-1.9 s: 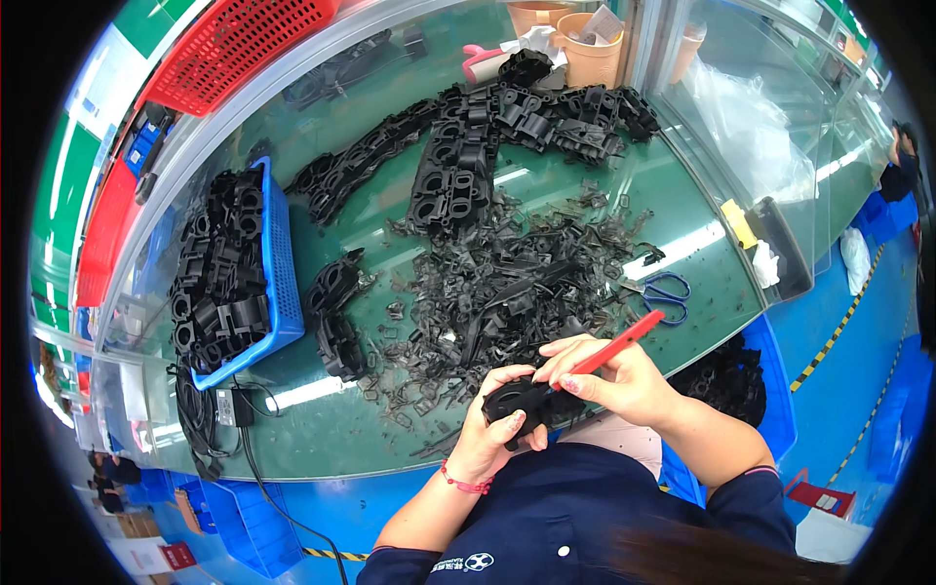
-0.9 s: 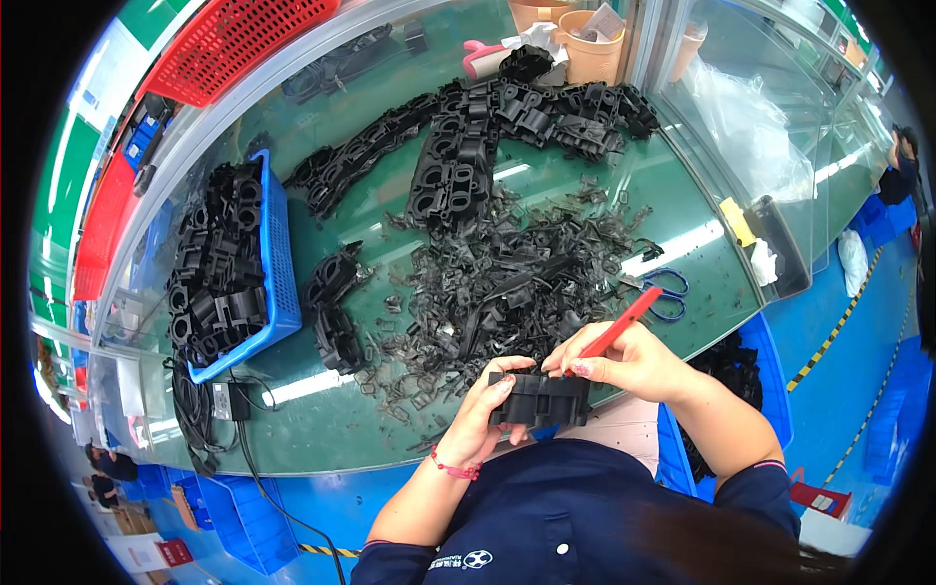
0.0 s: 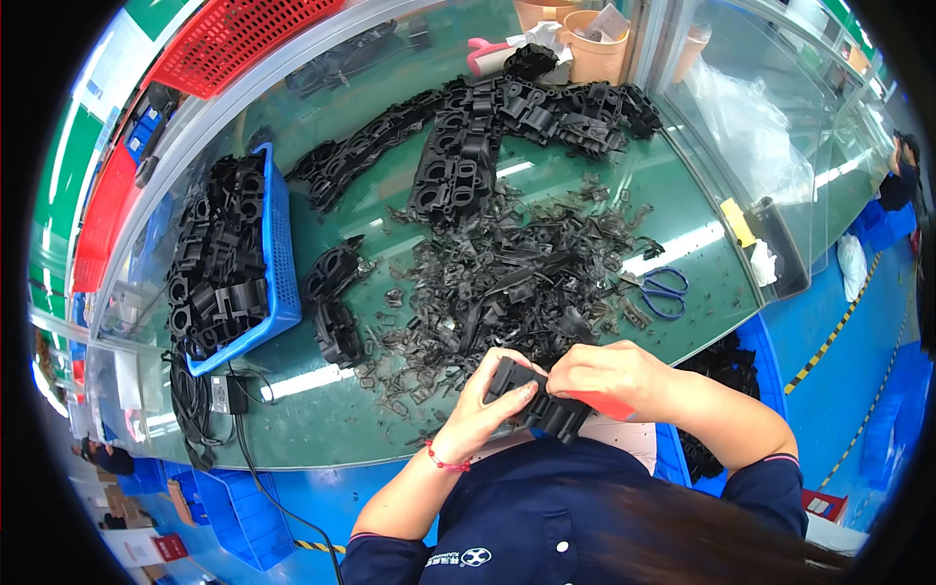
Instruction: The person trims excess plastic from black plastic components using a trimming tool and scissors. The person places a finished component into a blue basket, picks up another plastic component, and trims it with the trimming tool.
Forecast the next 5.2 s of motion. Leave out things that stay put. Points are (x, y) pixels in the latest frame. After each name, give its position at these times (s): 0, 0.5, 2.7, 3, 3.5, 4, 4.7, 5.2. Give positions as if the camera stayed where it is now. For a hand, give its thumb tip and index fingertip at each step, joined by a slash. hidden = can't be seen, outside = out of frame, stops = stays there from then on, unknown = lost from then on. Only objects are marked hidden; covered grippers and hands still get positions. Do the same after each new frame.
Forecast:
black plastic component: (537, 401) (534, 375) (539, 381) (534, 375) (541, 373) (556, 370) (541, 365) (536, 360)
red trimming knife: (597, 402) (615, 429) (591, 355) (593, 393) (606, 405) (687, 334) (686, 311) (626, 369)
left hand: (532, 378)/(529, 363) (517, 360)/(512, 359) (531, 352)/(509, 365) (520, 347)/(509, 362) (517, 339)/(524, 342) (527, 345)/(527, 346) (515, 350)/(507, 341) (521, 359)/(503, 343)
right hand: (573, 398)/(558, 387) (567, 462)/(556, 458) (565, 373)/(556, 369) (565, 381)/(551, 367) (561, 370)/(557, 366) (626, 315)/(620, 301) (635, 314)/(621, 318) (577, 383)/(569, 373)

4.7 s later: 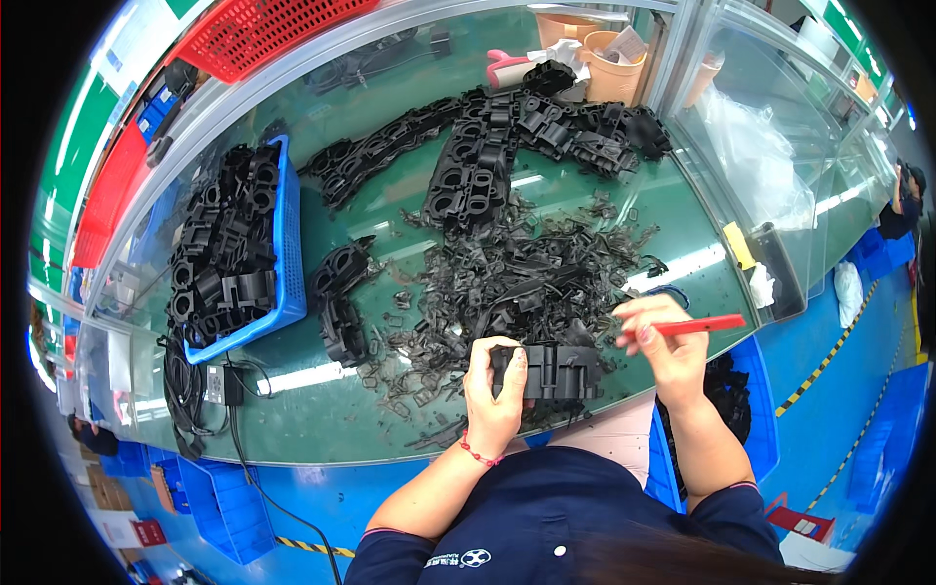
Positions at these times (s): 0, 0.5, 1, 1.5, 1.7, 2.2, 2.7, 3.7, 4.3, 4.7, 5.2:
black plastic component: (547, 373) (543, 367) (549, 368) (546, 366) (549, 365) (535, 377) (539, 381) (560, 383) (555, 389) (559, 391) (548, 379)
red trimming knife: (690, 326) (632, 378) (627, 376) (602, 441) (597, 439) (684, 338) (667, 370) (677, 333) (631, 357) (613, 420) (690, 258)
left hand: (522, 357)/(514, 348) (528, 365)/(512, 349) (542, 380)/(520, 361) (539, 374)/(515, 360) (540, 369)/(518, 358) (528, 383)/(505, 355) (518, 389)/(502, 366) (564, 402)/(534, 346) (573, 406)/(539, 357) (579, 409)/(549, 360) (548, 389)/(528, 335)
right hand: (642, 326)/(628, 330) (583, 392)/(576, 381) (581, 393)/(570, 380) (580, 413)/(567, 402) (581, 405)/(568, 399) (632, 339)/(625, 322) (591, 381)/(588, 367) (615, 344)/(610, 333) (576, 375)/(569, 365) (577, 385)/(569, 369) (667, 260)/(667, 254)

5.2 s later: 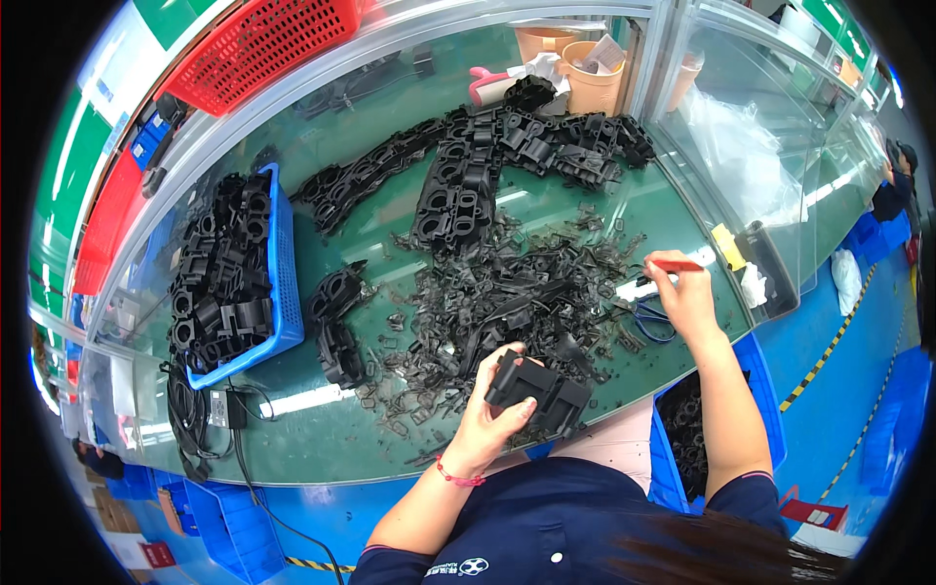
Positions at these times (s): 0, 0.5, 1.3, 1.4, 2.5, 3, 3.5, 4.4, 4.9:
black plastic component: (538, 393) (531, 388) (544, 395) (548, 396) (533, 406) (517, 408) (516, 416) (522, 413) (522, 412)
blue-handled scissors: (645, 313) (641, 313) (619, 344) (612, 355) (574, 363) (591, 392) stops
left hand: (538, 403)/(517, 351) (495, 382)/(527, 356) (559, 430)/(537, 372) (558, 429)/(537, 372) (524, 415)/(518, 398) (491, 397)/(509, 395) (499, 404)/(503, 401) (503, 399)/(514, 406) (501, 398)/(518, 395)
right hand: (653, 269)/(653, 262) (652, 321)/(656, 301) (620, 346)/(604, 325) (604, 365)/(588, 338) (559, 378)/(550, 366) (602, 408)/(602, 373) (613, 408)/(608, 384) (609, 405)/(609, 387) (615, 404)/(617, 384)

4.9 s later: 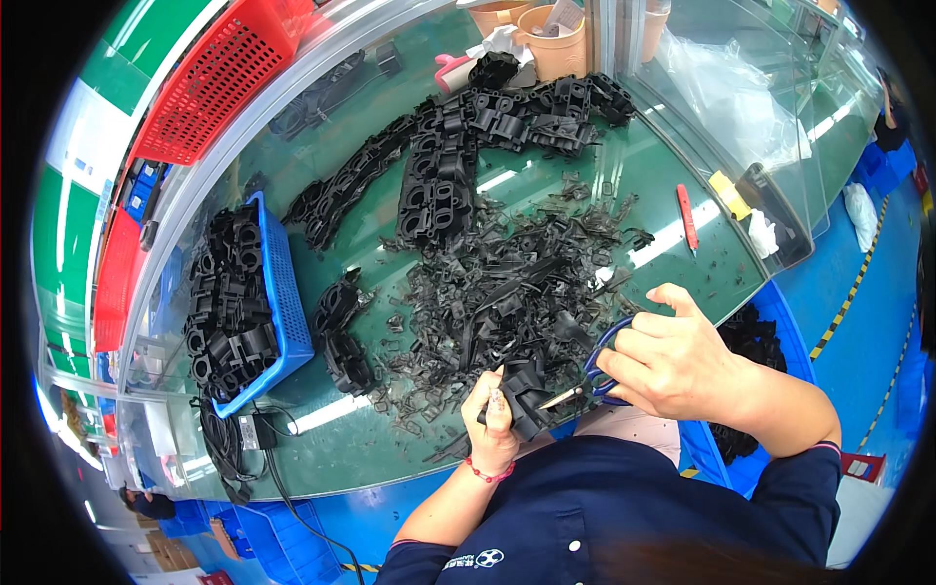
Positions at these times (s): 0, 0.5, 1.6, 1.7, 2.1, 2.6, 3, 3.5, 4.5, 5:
blue-handled scissors: (591, 382) (591, 383) (601, 386) (602, 387) (598, 390) (599, 393) (593, 397) (686, 242) stops
left hand: (497, 390)/(517, 383) (492, 392)/(506, 386) (501, 399)/(512, 390) (500, 398)/(514, 390) (502, 401)/(518, 393) (504, 399)/(518, 393) (504, 398)/(524, 394) (502, 389)/(517, 388) (524, 384)/(525, 400) (500, 387)/(526, 375)
right hand: (616, 385)/(614, 364) (614, 390)/(608, 367) (624, 376)/(620, 368) (625, 380)/(619, 369) (617, 388)/(614, 374) (619, 392)/(614, 376) (613, 400)/(610, 381) (696, 253)/(700, 234) (577, 406)/(568, 399) (605, 351)/(615, 345)

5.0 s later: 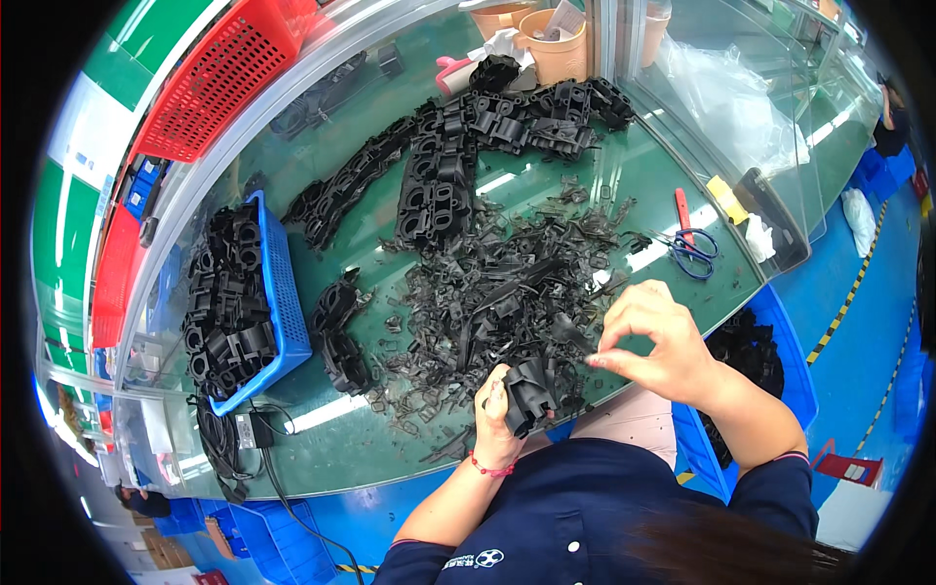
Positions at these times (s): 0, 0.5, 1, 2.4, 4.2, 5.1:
black plastic component: (528, 395) (517, 392) (541, 380) (540, 392) (537, 409) (540, 408)
blue-handled scissors: (684, 250) (684, 250) (684, 250) (695, 255) (605, 388) (603, 392)
left hand: (496, 387)/(522, 376) (483, 392)/(512, 381) (522, 395)/(524, 363) (511, 382)/(530, 381) (511, 396)/(526, 397) (516, 398)/(528, 396)
right hand: (600, 353)/(610, 346) (690, 253)/(690, 248) (570, 398)/(567, 350) (697, 275)/(696, 243) (620, 415)/(615, 385) (618, 411)/(613, 385)

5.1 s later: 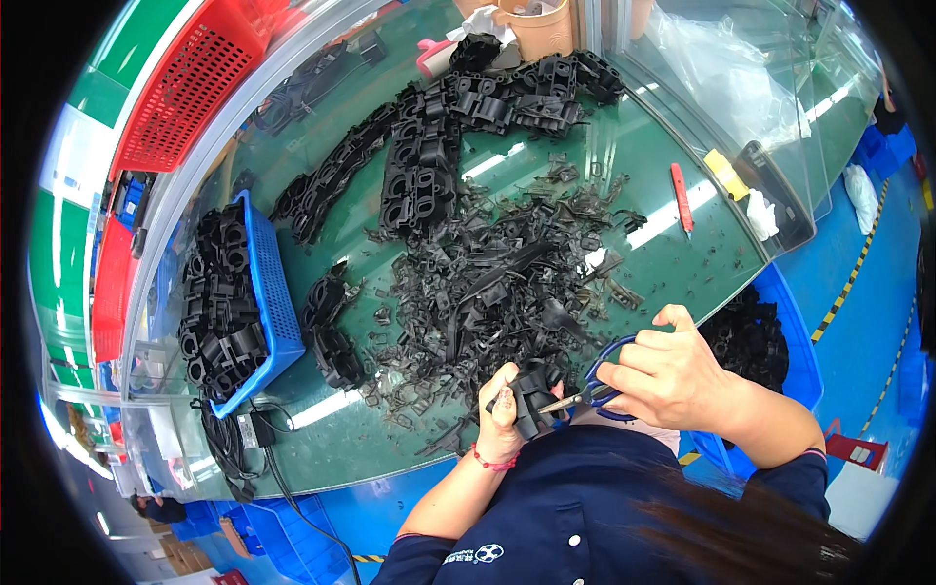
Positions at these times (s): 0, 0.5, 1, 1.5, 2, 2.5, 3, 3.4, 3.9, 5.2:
black plastic component: (532, 401) (530, 400) (534, 401) (535, 403) (532, 402) (533, 403) (529, 402) (526, 399) (529, 402) (508, 350)
blue-handled scissors: (592, 390) (593, 390) (596, 388) (592, 393) (592, 395) (589, 398) (598, 394) (593, 392) (587, 395) (660, 213)
left hand: (505, 392)/(521, 388) (501, 395)/(523, 381) (508, 398)/(525, 384) (506, 397)/(528, 389) (501, 399)/(520, 388) (506, 399)/(523, 390) (492, 396)/(524, 388) (486, 396)/(517, 365) (498, 400)/(520, 371) (493, 382)/(508, 331)
right hand: (614, 403)/(608, 376) (613, 409)/(610, 379) (619, 402)/(613, 375) (615, 405)/(609, 382) (615, 410)/(611, 382) (612, 414)/(609, 383) (607, 418)/(604, 391) (613, 406)/(611, 376) (609, 407)/(606, 379) (674, 216)/(676, 199)

